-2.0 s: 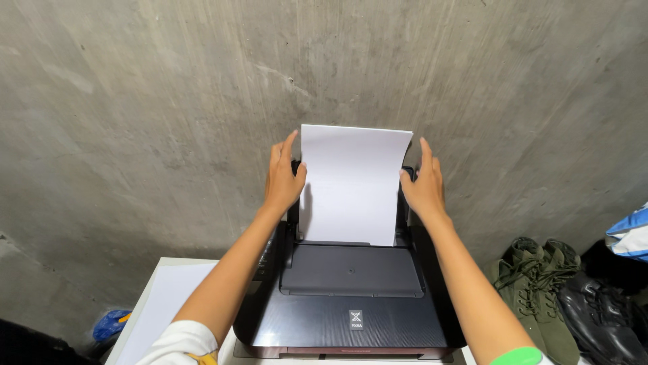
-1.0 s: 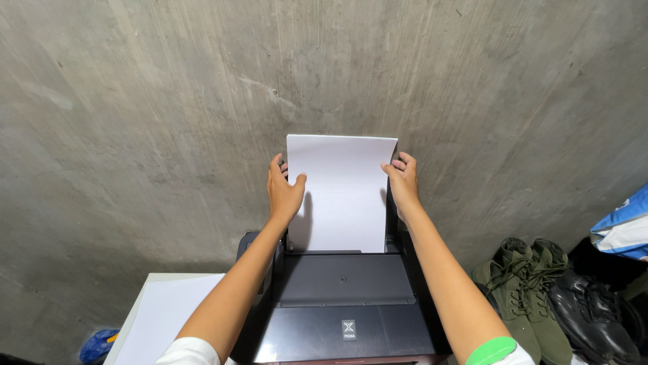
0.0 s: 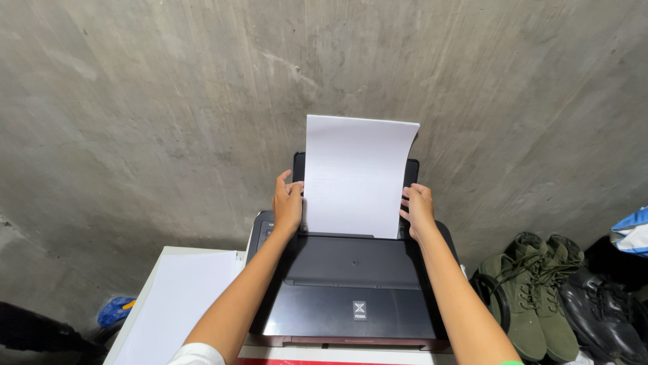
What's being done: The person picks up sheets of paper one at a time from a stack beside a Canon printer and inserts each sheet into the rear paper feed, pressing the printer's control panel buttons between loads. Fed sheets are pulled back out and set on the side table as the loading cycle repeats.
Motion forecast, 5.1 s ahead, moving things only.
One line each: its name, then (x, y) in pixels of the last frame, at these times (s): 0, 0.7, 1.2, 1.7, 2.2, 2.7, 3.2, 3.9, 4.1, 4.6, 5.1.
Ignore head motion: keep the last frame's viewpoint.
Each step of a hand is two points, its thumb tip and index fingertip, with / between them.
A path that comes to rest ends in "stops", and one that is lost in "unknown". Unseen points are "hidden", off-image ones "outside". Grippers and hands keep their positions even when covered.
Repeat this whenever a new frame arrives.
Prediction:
left hand: (298, 184)/(289, 172) (194, 266)/(194, 256) (227, 272)/(230, 268) (270, 241)/(256, 228) (299, 243)/(266, 204) (295, 240)/(269, 204) (294, 244)/(267, 211) (295, 248)/(267, 212) (295, 248)/(267, 213) (298, 245)/(271, 209) (292, 238)/(262, 208)
right hand: (406, 189)/(412, 184) (272, 239)/(273, 226) (261, 257)/(262, 243) (387, 250)/(399, 235) (417, 249)/(453, 224) (420, 252)/(454, 228) (419, 253)/(452, 229) (420, 256)/(454, 230) (421, 255)/(455, 231) (423, 252)/(457, 229) (415, 242)/(446, 220)

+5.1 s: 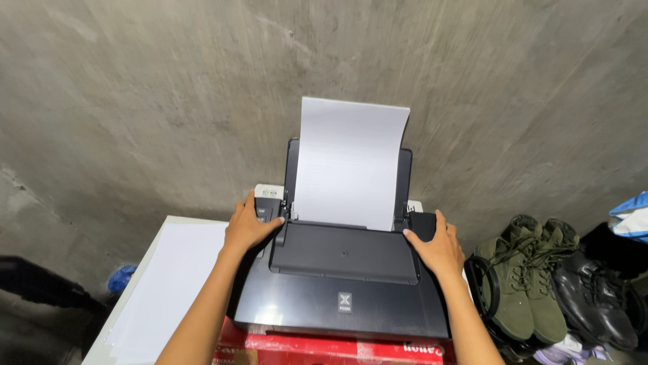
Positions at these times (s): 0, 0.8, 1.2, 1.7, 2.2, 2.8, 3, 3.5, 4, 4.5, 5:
white paper sheet: (172, 289) (172, 289) (172, 289) (172, 289) (172, 289) (172, 289) (172, 289) (172, 289) (174, 297) (169, 280) (259, 206)
left hand: (280, 224)/(251, 191) (295, 182)/(291, 175) (296, 180)/(292, 172) (296, 176)/(294, 168) (289, 174)/(289, 165) (182, 266)/(178, 262) (201, 308)/(195, 301) (225, 345)/(209, 317) (218, 332)/(207, 325) (193, 286)/(192, 289) (218, 215)/(212, 214)
right hand: (406, 234)/(442, 212) (410, 231)/(440, 208) (409, 230)/(439, 208) (409, 225)/(439, 204) (410, 224)/(442, 203) (240, 240)/(240, 228) (182, 282)/(180, 273) (191, 284)/(194, 275) (195, 284)/(199, 275) (210, 261)/(218, 256) (287, 195)/(294, 180)

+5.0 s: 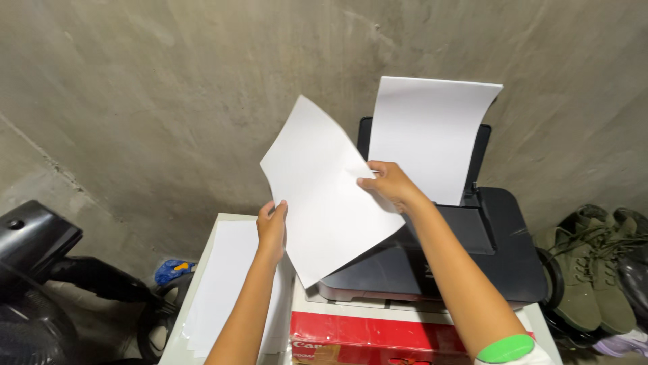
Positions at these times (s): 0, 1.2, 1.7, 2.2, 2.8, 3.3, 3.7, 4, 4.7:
white paper sheet: (326, 193) (446, 113) (430, 129) (420, 145) (425, 135) stops
white paper sheet: (233, 284) (233, 284) (233, 284) (233, 284) (233, 284) (233, 284) (233, 284) (242, 281) (292, 205)
left hand: (284, 202)/(273, 201) (386, 117)/(388, 109) (377, 136)/(379, 128) (366, 153)/(364, 144) (289, 177)/(288, 168) (277, 285)/(267, 277) (288, 315)/(272, 294) (288, 317)/(277, 303) (347, 237)/(340, 233)
right hand: (358, 180)/(361, 166) (477, 160)/(482, 168) (464, 172)/(465, 175) (457, 185)/(466, 178) (429, 164)/(452, 131) (378, 136)/(388, 102) (325, 213)/(323, 183) (323, 217)/(322, 189) (317, 200)/(329, 186)

